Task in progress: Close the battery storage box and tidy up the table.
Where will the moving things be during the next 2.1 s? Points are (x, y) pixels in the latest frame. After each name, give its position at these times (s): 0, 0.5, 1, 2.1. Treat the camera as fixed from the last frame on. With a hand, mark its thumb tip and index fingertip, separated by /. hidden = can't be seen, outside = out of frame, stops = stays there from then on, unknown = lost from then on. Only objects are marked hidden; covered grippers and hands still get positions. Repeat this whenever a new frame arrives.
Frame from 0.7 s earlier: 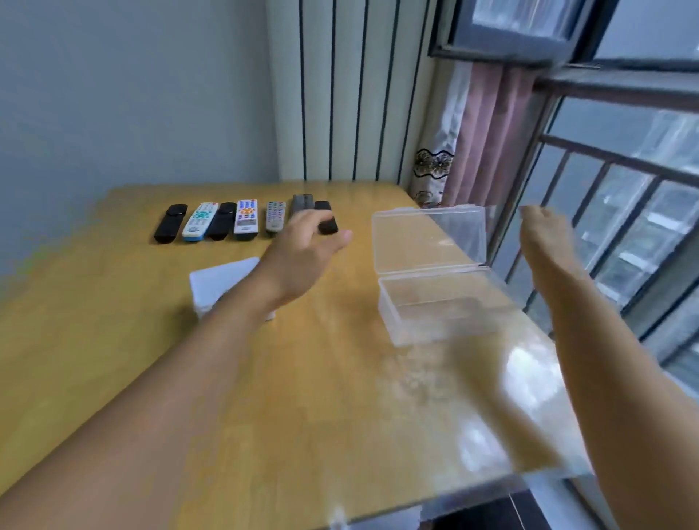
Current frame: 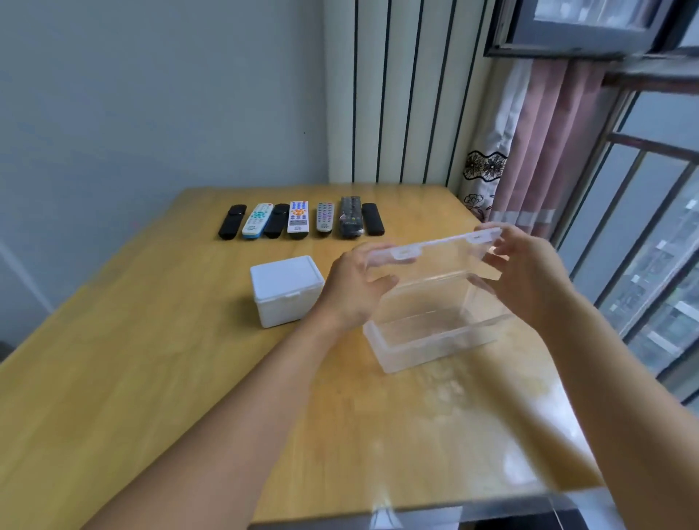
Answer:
clear plastic box with hinged lid: (435, 309) (433, 320) (432, 284) (445, 253)
small white lidded box: (287, 291) (287, 291) (287, 291) (493, 303)
left hand: (401, 278)/(403, 252) (439, 340)/(428, 290) (366, 313)/(345, 236) (486, 321)/(423, 255)
right hand: (493, 248)/(476, 235) (453, 299)/(436, 273) (444, 300)/(448, 264) (473, 251)/(464, 256)

